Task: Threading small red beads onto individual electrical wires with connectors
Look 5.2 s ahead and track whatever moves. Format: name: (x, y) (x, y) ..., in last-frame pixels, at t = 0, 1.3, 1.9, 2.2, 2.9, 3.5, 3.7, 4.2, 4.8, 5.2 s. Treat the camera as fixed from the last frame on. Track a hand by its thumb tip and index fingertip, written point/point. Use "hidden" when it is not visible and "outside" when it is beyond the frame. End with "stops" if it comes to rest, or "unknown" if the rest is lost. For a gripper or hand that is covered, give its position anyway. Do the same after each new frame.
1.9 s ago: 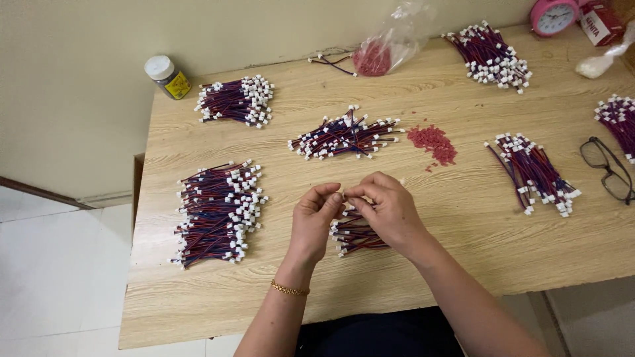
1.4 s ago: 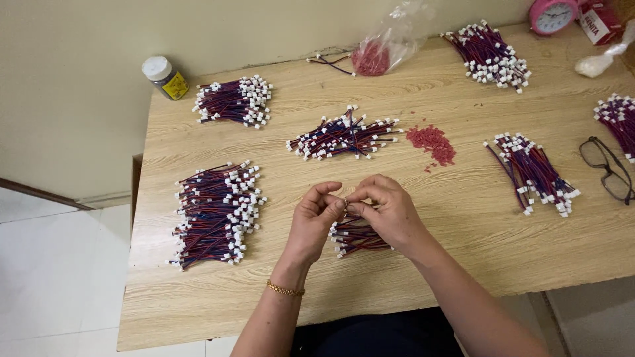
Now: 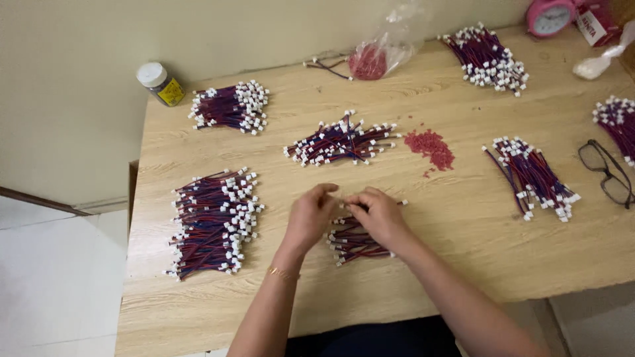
red and blue wire with white connectors: hidden (331, 171) (346, 177) (344, 178) (383, 197) (372, 202) (369, 205) (367, 209) (366, 210) (360, 215)
left hand: (339, 203)/(340, 190) (311, 180)/(315, 180) (354, 187)/(352, 177) (355, 182)/(353, 177) (348, 190)/(348, 186) (350, 200)/(350, 192) (347, 200)/(348, 191) (349, 205)/(347, 197) (348, 210)/(345, 199) (343, 214)/(342, 206)
right hand: (352, 208)/(347, 204) (433, 189)/(437, 183) (407, 197)/(409, 186) (399, 194)/(401, 187) (371, 197)/(370, 192) (363, 203)/(360, 196) (358, 206)/(357, 201) (357, 208)/(357, 204) (352, 213)/(349, 204) (350, 189)/(356, 187)

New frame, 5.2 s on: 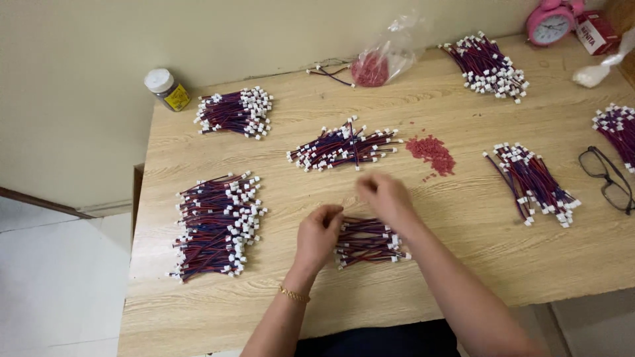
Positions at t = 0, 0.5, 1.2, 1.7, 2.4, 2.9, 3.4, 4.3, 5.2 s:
red and blue wire with white connectors: hidden (348, 162) (354, 201) (360, 188) (354, 188) (359, 187) (360, 211) (363, 212) (362, 220)
left hand: (344, 218)/(343, 209) (321, 195)/(315, 183) (319, 194)/(318, 178) (371, 229)/(366, 217) (333, 212)/(334, 204) (337, 209)/(337, 202) (338, 210)/(340, 204) (344, 211)/(340, 201) (344, 217)/(341, 203)
right hand: (351, 193)/(357, 191) (359, 175)/(365, 173) (381, 215)/(381, 202) (362, 219)/(363, 220) (420, 183)/(426, 181) (388, 205)/(390, 201) (356, 214)/(354, 208) (361, 217)/(357, 206) (349, 223)/(347, 215)

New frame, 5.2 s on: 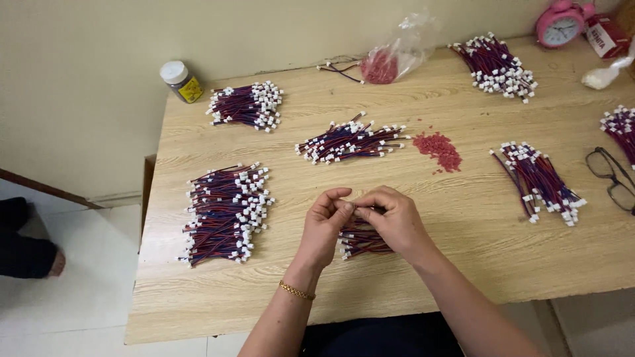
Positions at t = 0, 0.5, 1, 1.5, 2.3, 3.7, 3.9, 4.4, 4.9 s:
red and blue wire with white connectors: hidden hidden hidden (350, 155) (351, 176) (368, 191) (372, 192) (361, 202) (362, 206)
left hand: (350, 206)/(347, 193) (358, 211)/(355, 198) (330, 181)/(329, 173) (339, 162)/(337, 158) (325, 193)/(325, 188) (336, 199)/(339, 193) (338, 201)/(339, 192) (344, 204)/(341, 190) (345, 204)/(342, 187)
right hand: (354, 210)/(352, 202) (363, 216)/(359, 208) (355, 208)/(355, 208) (440, 183)/(440, 174) (443, 176)/(444, 173) (360, 198)/(358, 195) (358, 202)/(356, 196) (351, 203)/(350, 201) (345, 208)/(345, 202)

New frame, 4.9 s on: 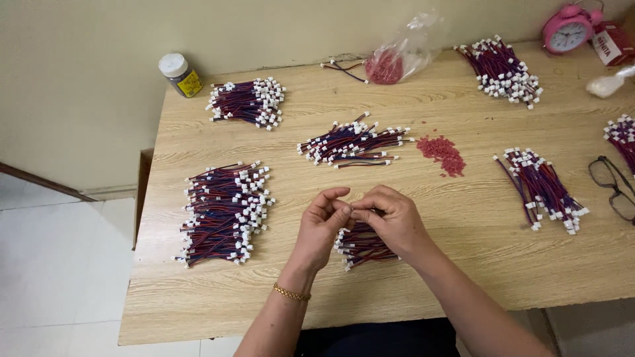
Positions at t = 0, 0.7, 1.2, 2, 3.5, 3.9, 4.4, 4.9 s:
red and blue wire with white connectors: (362, 164) (362, 164) (361, 162) (349, 167) (379, 212) (378, 218) stops
left hand: (349, 208)/(347, 191) (355, 213)/(355, 197) (342, 167)/(341, 163) (332, 181)/(332, 178) (356, 211)/(347, 196) (360, 214)/(351, 194) (361, 218)/(355, 198) (358, 224)/(354, 198)
right hand: (350, 213)/(351, 207) (356, 213)/(351, 209) (439, 183)/(445, 176) (418, 184)/(422, 181) (373, 217)/(371, 209) (365, 222)/(364, 214) (361, 222)/(361, 216) (366, 229)/(361, 217)

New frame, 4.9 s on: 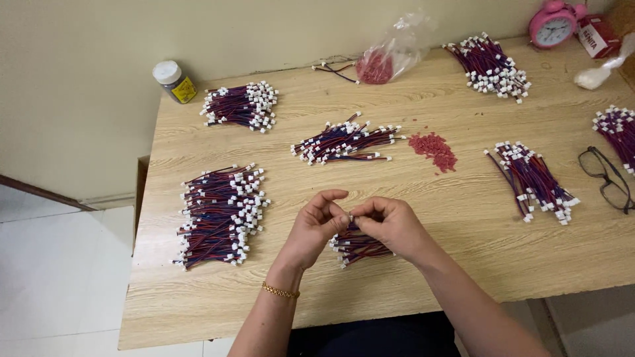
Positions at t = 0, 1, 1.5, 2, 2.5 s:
red and blue wire with white connectors: (362, 159) (362, 158) (347, 157) (369, 180) (388, 189)
left hand: (350, 219)/(345, 194) (339, 160)/(338, 155) (336, 163)/(338, 157) (336, 194)/(338, 187) (349, 201)/(344, 189)
right hand: (358, 224)/(353, 213) (444, 184)/(448, 175) (441, 175)/(446, 173) (370, 196)/(362, 189) (364, 202)/(358, 196)

